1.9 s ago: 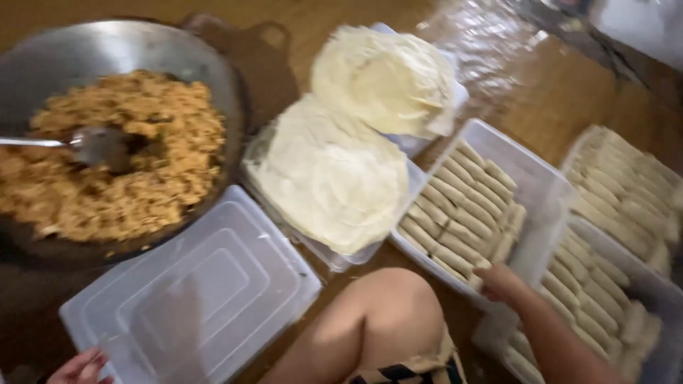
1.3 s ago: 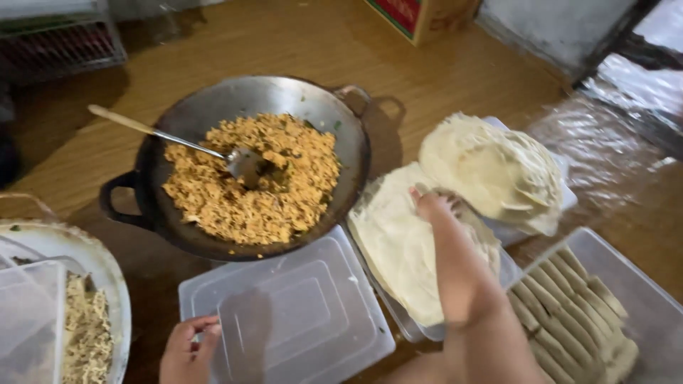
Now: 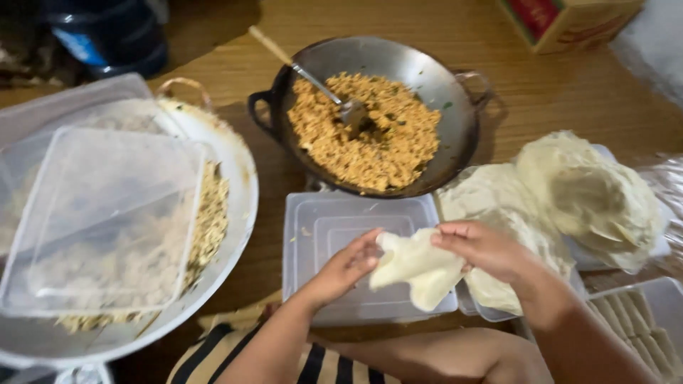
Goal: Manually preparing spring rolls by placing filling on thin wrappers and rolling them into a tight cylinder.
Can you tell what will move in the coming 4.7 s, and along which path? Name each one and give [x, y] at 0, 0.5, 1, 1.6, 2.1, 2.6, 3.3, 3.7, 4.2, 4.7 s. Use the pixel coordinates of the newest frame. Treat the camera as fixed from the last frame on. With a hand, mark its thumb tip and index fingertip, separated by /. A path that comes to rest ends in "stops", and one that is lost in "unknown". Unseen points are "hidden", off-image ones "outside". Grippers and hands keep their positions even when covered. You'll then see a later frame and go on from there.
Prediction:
thin round spring roll wrapper: [416, 267] [378, 215] [374, 256] stops
pinch of orange shredded filling: hidden hidden hidden hidden hidden [367, 146] [410, 174] [372, 264] [371, 266] [380, 273]
left hand: [372, 257]/[373, 232] [348, 213]/[347, 212] [356, 302]/[354, 298] [359, 300]/[354, 285] [357, 278]/[355, 262] [356, 280]/[355, 265] [345, 258]/[345, 251] [361, 274]/[356, 264] [366, 282]/[368, 253] [368, 273]/[366, 264]
right hand: [441, 234]/[433, 239] [402, 212]/[398, 219] [405, 290]/[391, 286] [384, 168]/[380, 162] [346, 156]/[347, 157] [366, 157]/[363, 152] [406, 177]/[405, 176] [375, 268]/[374, 260] [388, 276]/[382, 271] [399, 259]/[394, 252]

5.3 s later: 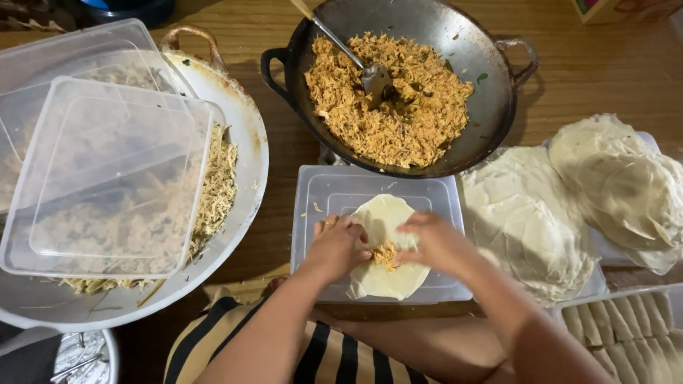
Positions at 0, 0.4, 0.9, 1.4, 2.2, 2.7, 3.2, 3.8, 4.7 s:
thin round spring roll wrapper: [388, 245] [388, 245] [388, 245] [387, 234] [396, 237] [390, 232] [389, 232] [390, 227] [397, 220]
left hand: [367, 256]/[364, 248] [367, 263]/[365, 253] [363, 284]/[357, 282] [357, 247]/[352, 244] [369, 259]/[373, 257] [391, 281]/[389, 251] [377, 270]/[378, 254] [377, 241]/[371, 228] [377, 231]/[378, 216]
right hand: [406, 240]/[406, 226] [393, 275]/[385, 253] [407, 295]/[407, 291] [387, 261]/[384, 257] [430, 280]/[431, 268] [408, 260]/[406, 258] [393, 273]/[393, 252] [400, 245]/[396, 233] [404, 235]/[400, 219]

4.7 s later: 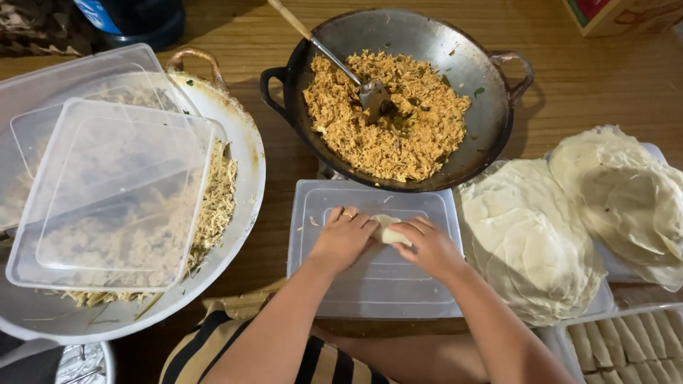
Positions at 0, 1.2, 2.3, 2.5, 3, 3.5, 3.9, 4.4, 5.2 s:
thin round spring roll wrapper: [390, 230] [396, 237] outside outside hidden hidden hidden hidden hidden
rumpled stack of wrappers on a plastic lid: [621, 203] [621, 203] [621, 203] [621, 203] [621, 203] [621, 203] [621, 203] [630, 208] [648, 203]
left hand: [369, 241]/[370, 227] [375, 209]/[409, 216] [289, 218]/[300, 216] [279, 224]/[291, 221] [319, 252]/[327, 248] [319, 247]/[325, 241] [325, 243]/[330, 237] [331, 249]/[331, 242] [325, 252]/[325, 243]
right hand: [397, 245]/[392, 229] [403, 227]/[403, 205] outside outside [655, 322]/[681, 315] [544, 201]/[563, 226] [566, 224]/[590, 242] [588, 229]/[583, 226] [594, 237]/[597, 225]

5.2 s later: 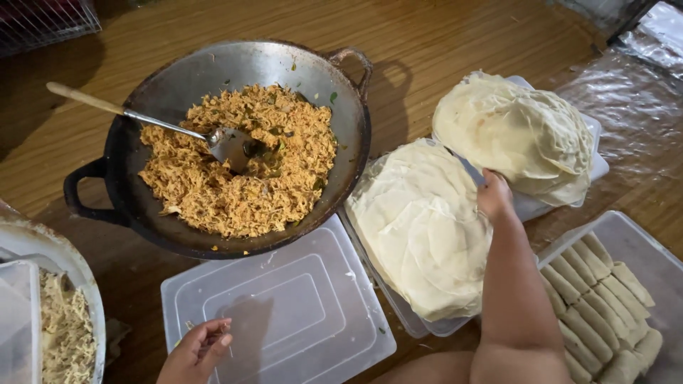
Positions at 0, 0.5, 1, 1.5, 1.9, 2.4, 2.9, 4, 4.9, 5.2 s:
thin round spring roll wrapper: hidden hidden [429, 188] [343, 207] outside [216, 325] [246, 346] stops
pinch of orange shredded filling: hidden hidden hidden hidden hidden hidden hidden [266, 196] [239, 338] [243, 357]
rumpled stack of wrappers on a plastic lid: [514, 138] [483, 142] stops
left hand: [225, 341]/[227, 326] [226, 343]/[228, 326] [221, 353]/[220, 334] [222, 355]/[214, 333] outside [178, 360]/[191, 356] outside [227, 381]/[220, 345] [218, 360]/[215, 335] [229, 358]/[230, 335]
right hand: [486, 187]/[485, 174] [473, 192]/[482, 195] [440, 165]/[439, 164] [368, 201]/[360, 197] [264, 354]/[269, 364] [270, 310]/[263, 311] [300, 358]/[298, 356] [276, 194]/[273, 182] [257, 334]/[252, 315] [272, 348]/[254, 339]

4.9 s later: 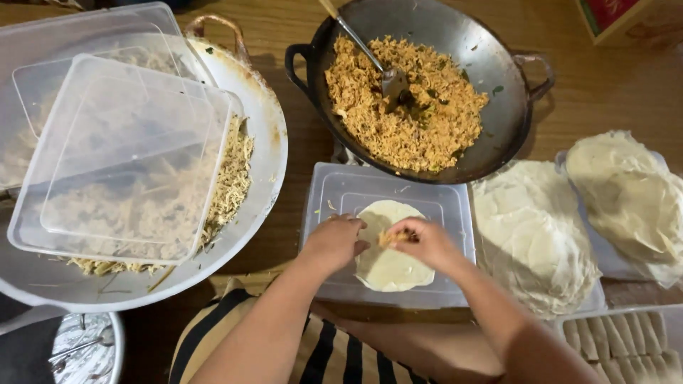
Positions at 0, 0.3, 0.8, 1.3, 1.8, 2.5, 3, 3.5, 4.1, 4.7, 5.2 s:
thin round spring roll wrapper: [393, 245] [393, 245] [393, 245] [393, 245] [394, 242] [396, 244] [395, 234] [396, 231] [399, 232] [406, 238] [399, 234]
pinch of orange shredded filling: [391, 238] [390, 252] [394, 252] [395, 253] [395, 253] [395, 253] [394, 247] hidden hidden hidden hidden
left hand: [365, 245]/[361, 228] [372, 248]/[373, 234] [387, 263]/[388, 241] [378, 258]/[373, 248] [368, 272]/[363, 270] [370, 267]/[365, 270] [369, 262]/[364, 261] [365, 242]/[365, 241] [359, 262]/[360, 249] [381, 266]/[389, 259] [400, 284]/[398, 254]
right hand: [397, 244]/[394, 229] [403, 260]/[393, 246] [412, 258]/[408, 251] [447, 207]/[445, 200] [410, 288]/[410, 284] [410, 293]/[416, 285] [420, 265]/[422, 260] [393, 259]/[387, 250] [390, 271]/[384, 254] [440, 279]/[440, 269] [417, 265]/[418, 262]

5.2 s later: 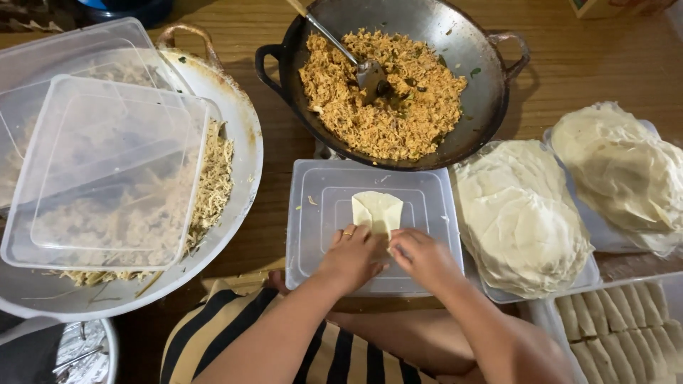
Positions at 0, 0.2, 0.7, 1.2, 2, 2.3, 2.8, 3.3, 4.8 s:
thin round spring roll wrapper: [378, 221] [376, 221] [375, 224] [376, 214] [378, 207] [377, 215] [379, 206] [384, 221] [659, 300]
left hand: [382, 270]/[380, 241] [375, 264]/[371, 242] [368, 255]/[365, 245] [365, 226]/[364, 215] [362, 224]/[362, 212] [361, 228]/[358, 216] [360, 214]/[362, 201] [376, 229]/[394, 218] [372, 227]/[409, 243]
right hand: [399, 250]/[398, 247] [392, 254]/[393, 255] [385, 260]/[384, 240] [391, 227]/[391, 222] [387, 221]/[382, 209] [387, 230]/[384, 215] [391, 208]/[389, 202] [381, 209]/[385, 193] [640, 312]/[635, 294]

